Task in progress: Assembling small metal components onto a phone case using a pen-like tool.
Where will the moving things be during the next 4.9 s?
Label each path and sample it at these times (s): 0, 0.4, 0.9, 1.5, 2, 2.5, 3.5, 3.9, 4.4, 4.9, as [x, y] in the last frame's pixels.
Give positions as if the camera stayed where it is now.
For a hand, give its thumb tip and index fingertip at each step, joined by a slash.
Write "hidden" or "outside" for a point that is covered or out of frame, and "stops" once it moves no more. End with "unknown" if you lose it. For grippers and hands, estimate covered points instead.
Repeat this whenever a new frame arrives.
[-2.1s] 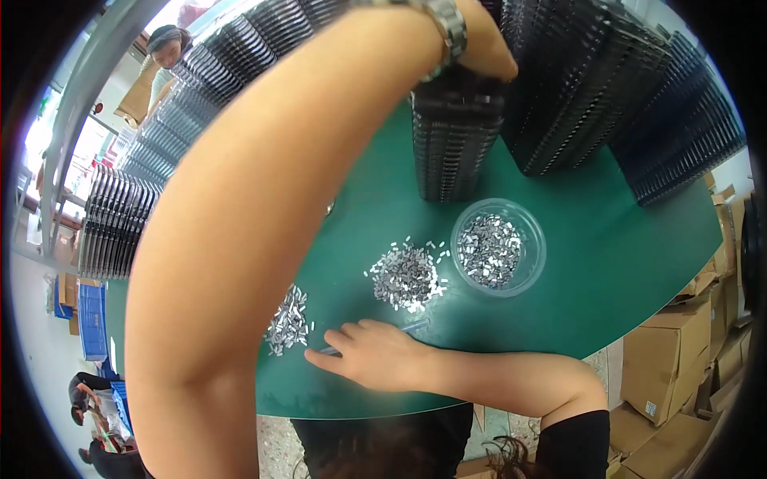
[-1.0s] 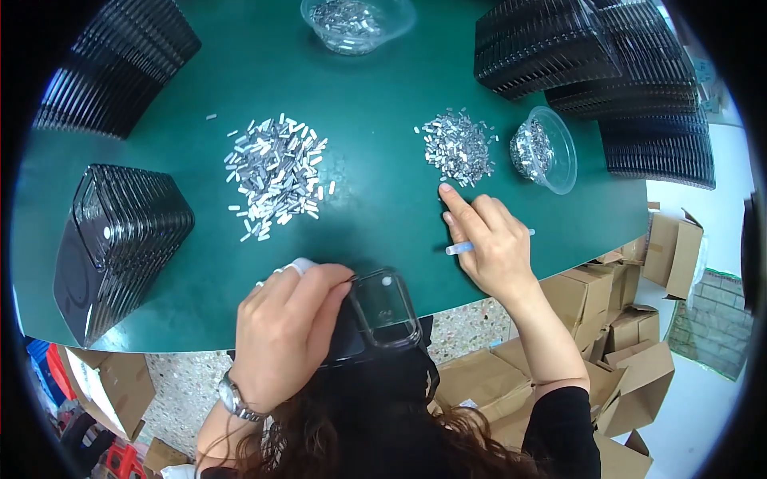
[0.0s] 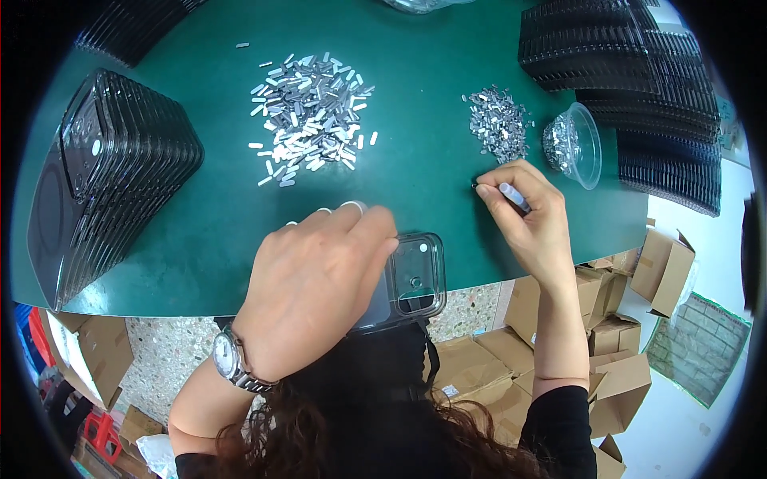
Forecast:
light blue pen-like tool: [515, 198] [505, 198] [446, 257] [446, 266] [464, 245] [425, 151] [400, 238] [397, 235] [434, 226] [442, 231]
clear dark phone case: [366, 285] [365, 289] [364, 284] [358, 285] [351, 281] [354, 293] [334, 279] [333, 280] [329, 278] [331, 284]
left hand: [382, 246]/[373, 243] [381, 243]/[372, 241] [378, 239]/[368, 235] [388, 243]/[372, 241] [379, 244]/[369, 238] [353, 255]/[350, 246] [323, 230]/[320, 225] [325, 229]/[322, 223] [329, 231]/[326, 226] [323, 251]/[321, 230]
right hand: [488, 192]/[487, 186] [474, 201]/[479, 194] [412, 239]/[418, 230] [416, 247]/[415, 227] [409, 243]/[413, 223] [405, 147]/[385, 127] [380, 232]/[370, 215] [376, 225]/[368, 211] [375, 235]/[367, 204] [378, 234]/[374, 213]

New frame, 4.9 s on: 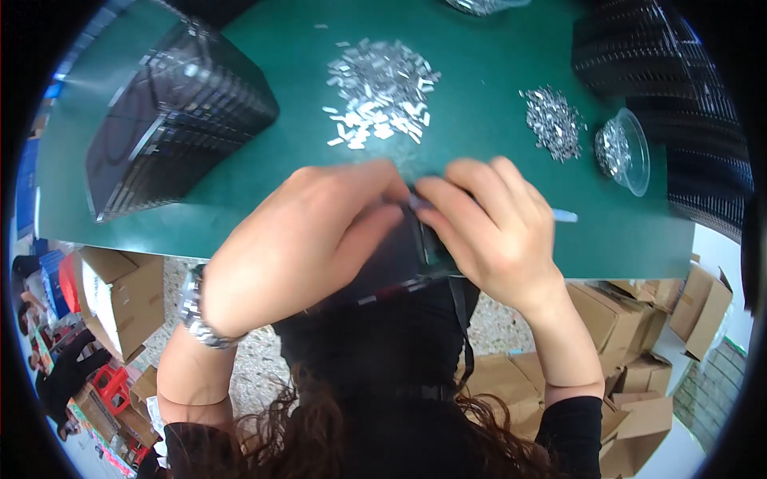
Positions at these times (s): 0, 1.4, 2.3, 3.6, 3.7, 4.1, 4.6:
light blue pen-like tool: [494, 210] [486, 176] [506, 176] [436, 235] [435, 233] [428, 197] [484, 220]
clear dark phone case: [381, 249] [133, 123] stops
clear dark phone case: [653, 42] [653, 42] outside [371, 247] [371, 246] [373, 242] [367, 247]
right hand: [433, 207]/[432, 183] [437, 188]/[413, 163] [442, 175]/[436, 125] [407, 203]/[406, 193] [405, 203]/[406, 192] [396, 196]/[397, 180] [424, 214]/[417, 169]

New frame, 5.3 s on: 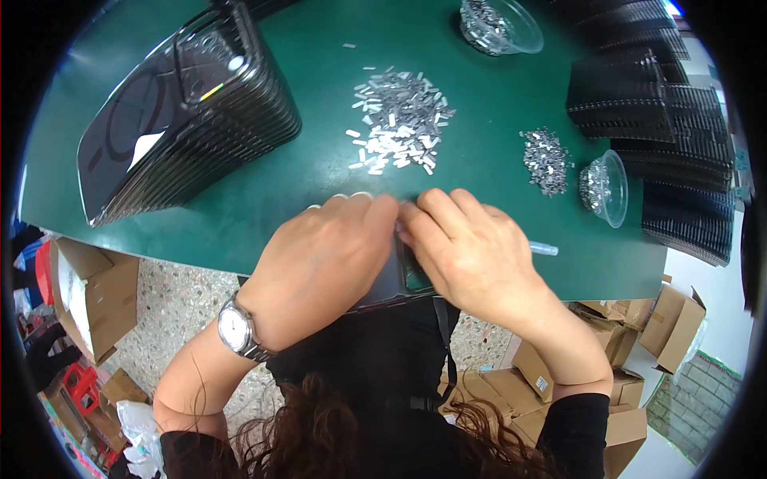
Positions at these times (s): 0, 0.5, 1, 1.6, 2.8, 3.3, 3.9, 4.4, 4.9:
light blue pen-like tool: [479, 238] [493, 244] [484, 241] [510, 243] [542, 207] [519, 246] [505, 246] [525, 236] [519, 243]
clear dark phone case: [378, 263] [394, 261] [390, 266] [436, 257] [437, 257] [436, 254] [443, 255] stops
left hand: [379, 232]/[374, 226] [384, 229]/[383, 218] [397, 228]/[386, 224] [429, 215]/[417, 214] [446, 220]/[438, 216] [451, 216]/[439, 214] [461, 221]/[450, 213] [447, 225]/[442, 215] [443, 220]/[437, 214]
right hand: [419, 238]/[416, 213] [426, 237]/[425, 200] [416, 238]/[417, 201] [442, 227]/[452, 215] [530, 203]/[529, 196] [470, 239]/[484, 231] [472, 237]/[486, 222] [469, 237]/[475, 215] [464, 228]/[481, 226]

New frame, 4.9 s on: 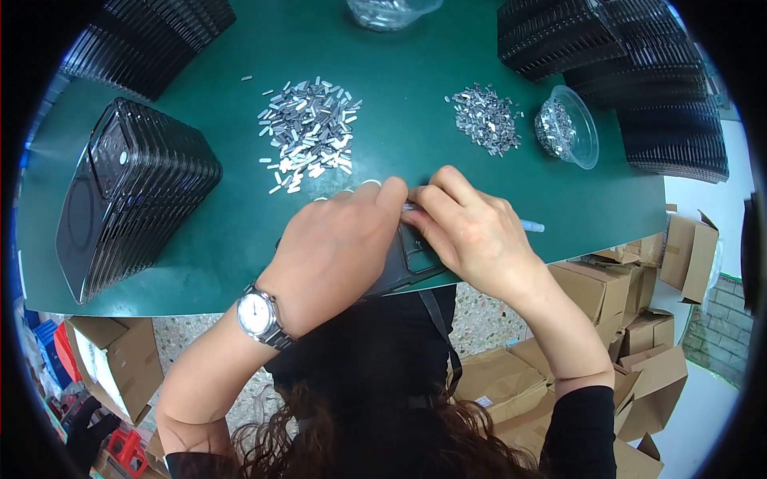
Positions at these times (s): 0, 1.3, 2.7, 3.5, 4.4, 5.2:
light blue pen-like tool: [475, 217] [516, 204] [447, 170] [439, 173] [530, 213] [517, 180]
clear dark phone case: [381, 255] [391, 227] [89, 184] stops
clear dark phone case: [605, 18] [605, 18] [605, 18] outside [382, 271] [389, 267]
left hand: [387, 214]/[376, 210] [396, 266]/[378, 184] unknown
right hand: [411, 216]/[428, 210] [437, 216]/[456, 181] [391, 182]/[363, 159] [386, 184]/[362, 144] [498, 199]/[489, 170] [499, 180]/[500, 173]

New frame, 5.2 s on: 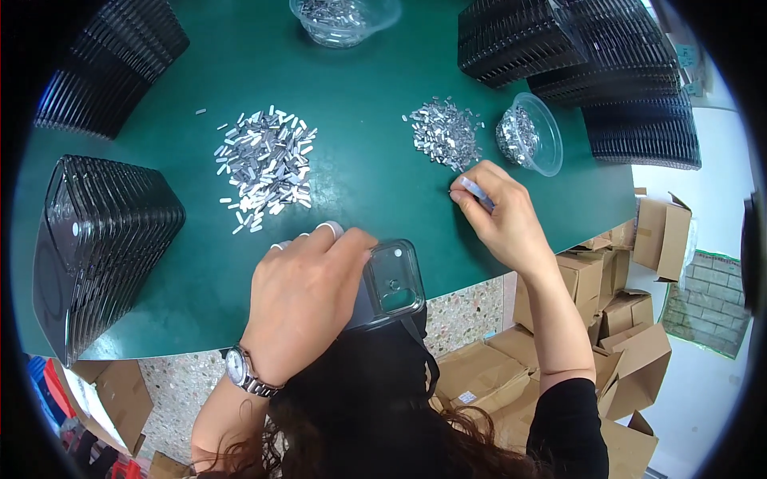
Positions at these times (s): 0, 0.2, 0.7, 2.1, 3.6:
light blue pen-like tool: [478, 193] [485, 191] [464, 216] [438, 249] [333, 182]
clear dark phone case: [356, 290] [354, 290] [357, 287] [334, 290] [306, 309]
left hand: [356, 253]/[361, 251] [355, 252]/[359, 251] [352, 251]/[348, 246] [362, 258]/[347, 254] [289, 281]/[285, 277]
right hand: [460, 194]/[460, 186] [462, 197]/[462, 189] [443, 219]/[440, 209] [386, 257]/[382, 239] [314, 198]/[327, 188]

